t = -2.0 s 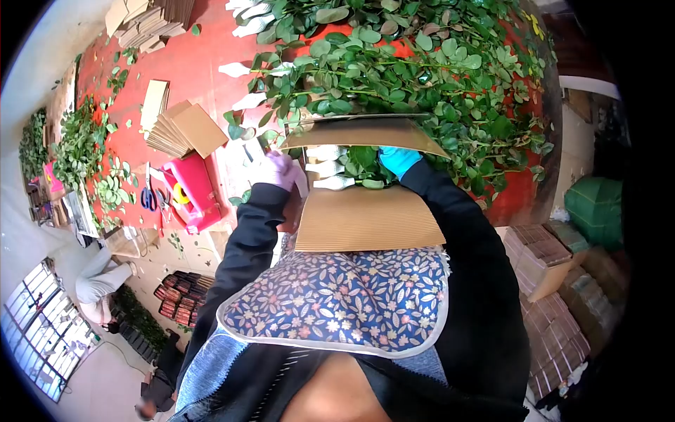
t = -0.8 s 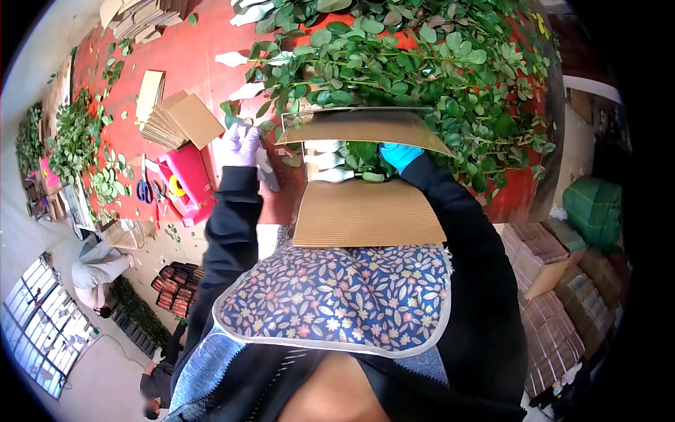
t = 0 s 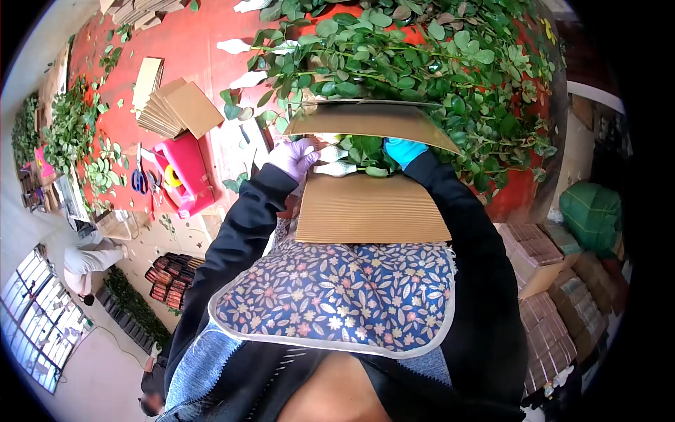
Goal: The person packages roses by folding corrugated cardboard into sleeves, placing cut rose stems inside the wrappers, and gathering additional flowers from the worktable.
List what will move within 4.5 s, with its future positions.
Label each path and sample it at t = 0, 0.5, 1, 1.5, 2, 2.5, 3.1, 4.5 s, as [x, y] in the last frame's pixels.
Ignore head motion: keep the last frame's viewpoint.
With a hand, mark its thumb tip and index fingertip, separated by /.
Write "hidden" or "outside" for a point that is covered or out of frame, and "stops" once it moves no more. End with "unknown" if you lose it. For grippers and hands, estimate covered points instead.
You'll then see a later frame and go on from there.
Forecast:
white foam bud net: [335, 169] [335, 169] [334, 169] [336, 169] [333, 170] [231, 256] hidden hidden
white foam bud net: [329, 154] [214, 228] hidden hidden hidden hidden hidden hidden
left hand: [317, 155]/[314, 147] [224, 248]/[219, 239] [315, 173]/[311, 165] [319, 169]/[315, 165] [313, 171]/[315, 165] [233, 254]/[230, 254] [318, 175]/[338, 173] [329, 171]/[333, 155]
right hand: [383, 129]/[385, 125] [382, 130]/[382, 124] [369, 148]/[357, 126] [360, 159]/[346, 125] [351, 171]/[357, 166] [357, 167]/[363, 168] [346, 162]/[350, 155] [341, 157]/[349, 149]

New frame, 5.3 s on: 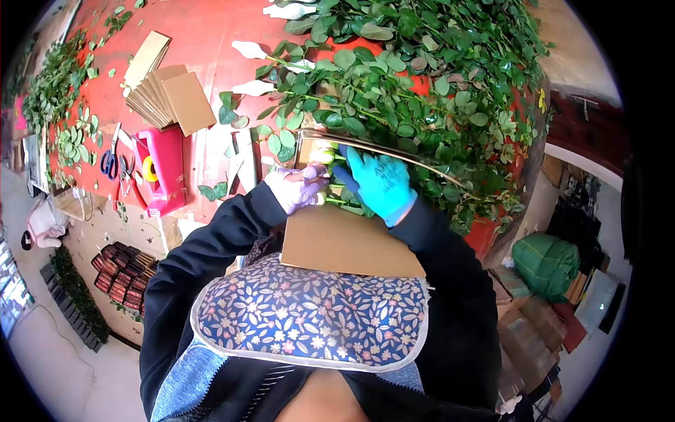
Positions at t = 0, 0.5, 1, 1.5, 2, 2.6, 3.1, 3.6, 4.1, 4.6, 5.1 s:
left hand: [313, 198]/[325, 182] [312, 195]/[326, 181] [319, 202]/[327, 183] [315, 202]/[330, 170] [314, 196]/[332, 167] [315, 199]/[329, 169] [309, 190]/[325, 165] [311, 192]/[322, 162] [315, 191]/[330, 163] [206, 133]/[197, 127] [251, 210]/[243, 209]
right hand: [341, 165]/[347, 145] [337, 195]/[337, 199] [347, 161]/[343, 149] [342, 168]/[340, 153] [347, 203]/[341, 190] [350, 152]/[344, 138] [349, 151]/[342, 134] [355, 158]/[353, 145] [360, 155]/[356, 142] [450, 277]/[456, 270] [458, 257]/[468, 248]

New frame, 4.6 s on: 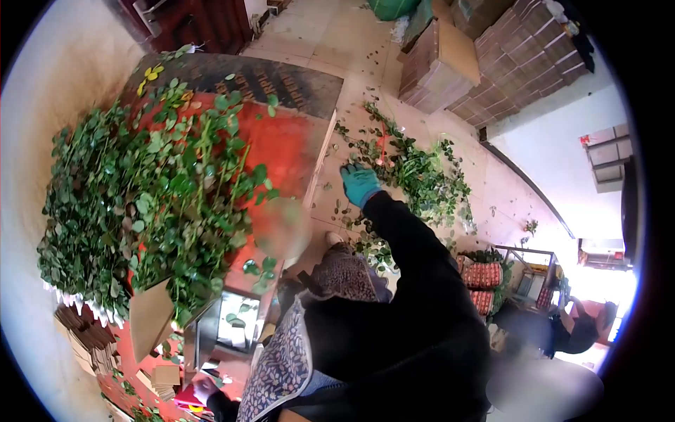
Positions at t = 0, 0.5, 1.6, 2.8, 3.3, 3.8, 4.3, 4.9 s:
large corrugated cardboard sheet: hidden [312, 156] [301, 93] [184, 190] [65, 407] [60, 339] [127, 321] [168, 276]
left hand: [203, 377]/[201, 380] [263, 359]/[263, 363] [279, 254]/[264, 236] [282, 275]/[256, 257] outside [160, 372]/[162, 366] [186, 349]/[189, 342] [225, 329]/[228, 333]
right hand: [349, 180]/[344, 168] [324, 172]/[315, 158] [360, 120]/[365, 118] [293, 104]/[277, 103] unknown

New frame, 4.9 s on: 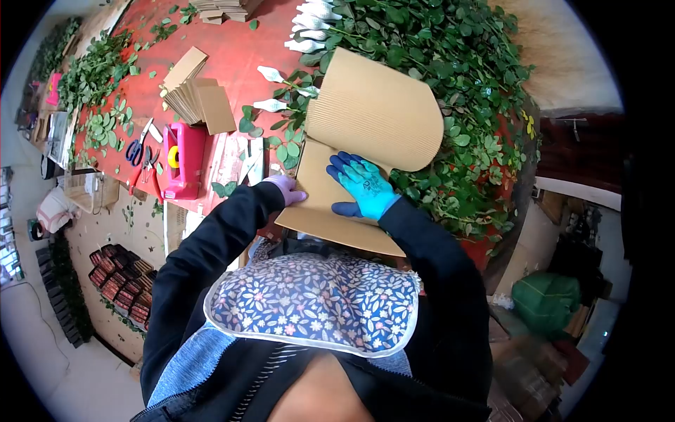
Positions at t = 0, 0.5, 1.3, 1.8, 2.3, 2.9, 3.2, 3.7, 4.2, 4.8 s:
large corrugated cardboard sheet: [359, 150] [361, 156] [352, 154] [349, 154] [351, 157] [357, 158] [353, 164] [354, 166] [351, 167] [360, 161]
small cardboard divider: [217, 110] [217, 110] [212, 110] [201, 112] [210, 127] [329, 179] [326, 182] [321, 181] [312, 185] [321, 182]
left hand: [307, 198]/[292, 194] [310, 200]/[291, 197] [211, 116]/[188, 100] [190, 123]/[182, 103] [188, 137]/[189, 124] [304, 183]/[305, 180] [305, 186]/[305, 183] [302, 191]/[300, 184] [292, 204]/[285, 186] [309, 201]/[316, 164]
right hand: [338, 207]/[333, 168] [338, 208]/[333, 169] [328, 211]/[322, 169] [328, 213]/[321, 170] [328, 213]/[321, 171] [339, 199]/[338, 180] [331, 198]/[331, 169] [318, 210]/[313, 180] [314, 209]/[309, 180] [328, 206]/[325, 175]

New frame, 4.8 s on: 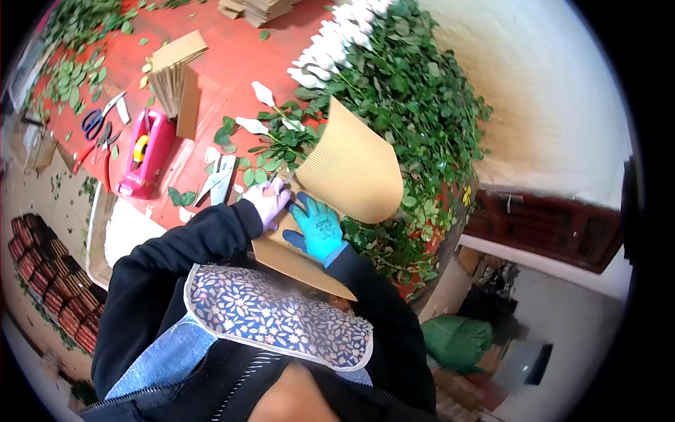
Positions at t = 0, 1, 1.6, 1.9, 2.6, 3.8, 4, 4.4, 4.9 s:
large corrugated cardboard sheet: [329, 200] [320, 195] [333, 211] [331, 206] [322, 203] stops
small cardboard divider: [285, 211] [286, 216] [285, 225] [289, 226] [289, 223] [289, 211] stops
leafy rose with white net: [295, 129] [295, 129] [402, 103] [426, 121] [447, 150] [338, 275] [324, 268] [329, 272] [329, 272]
leafy rose with white net: hidden hidden hidden hidden [408, 180] [408, 180] [408, 180] [408, 180] [434, 196]
left hand: [273, 226]/[289, 194] [265, 230]/[285, 198] [284, 218]/[288, 217] [270, 235]/[289, 202] [265, 233]/[287, 200] [263, 213]/[285, 208] [262, 235]/[289, 207] [261, 237]/[289, 207] [258, 238]/[253, 204]
right hand: [290, 234]/[294, 206] [352, 192]/[356, 177] [396, 191]/[397, 183] [421, 180]/[419, 177] [435, 178]/[443, 171] [345, 282]/[338, 273] [336, 277]/[330, 270] [417, 190]/[428, 177] [444, 222]/[448, 204]

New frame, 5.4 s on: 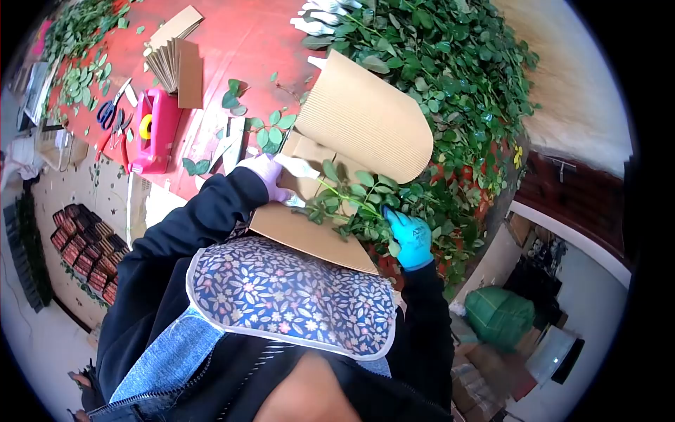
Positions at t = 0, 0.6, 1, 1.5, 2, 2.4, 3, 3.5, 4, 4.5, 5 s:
leafy rose with white net: [374, 206] [372, 221] stops
leafy rose with white net: [340, 62] [340, 62] [444, 140] [420, 144] [376, 206] stops
leafy rose with white net: hidden hidden hidden hidden [406, 73] [406, 73] [411, 55] [529, 76] [397, 107] [503, 72] [378, 204]
left hand: [285, 198]/[278, 178] [286, 199]/[303, 188] [292, 200]/[306, 185] [291, 195]/[304, 184] [290, 193]/[307, 180] [293, 193]/[305, 188] [298, 197]/[311, 191] [302, 198]/[309, 195] [299, 201]/[313, 194] [296, 201]/[307, 194] [293, 196]/[306, 177]
right hand: [391, 229]/[385, 207] [432, 138]/[437, 123] [447, 139]/[446, 134] [440, 195]/[441, 182] [389, 226]/[389, 224] [420, 210]/[420, 190] [397, 42]/[393, 35] [510, 66]/[504, 56] [380, 95]/[378, 91] [490, 70]/[497, 56] [351, 197]/[360, 192]

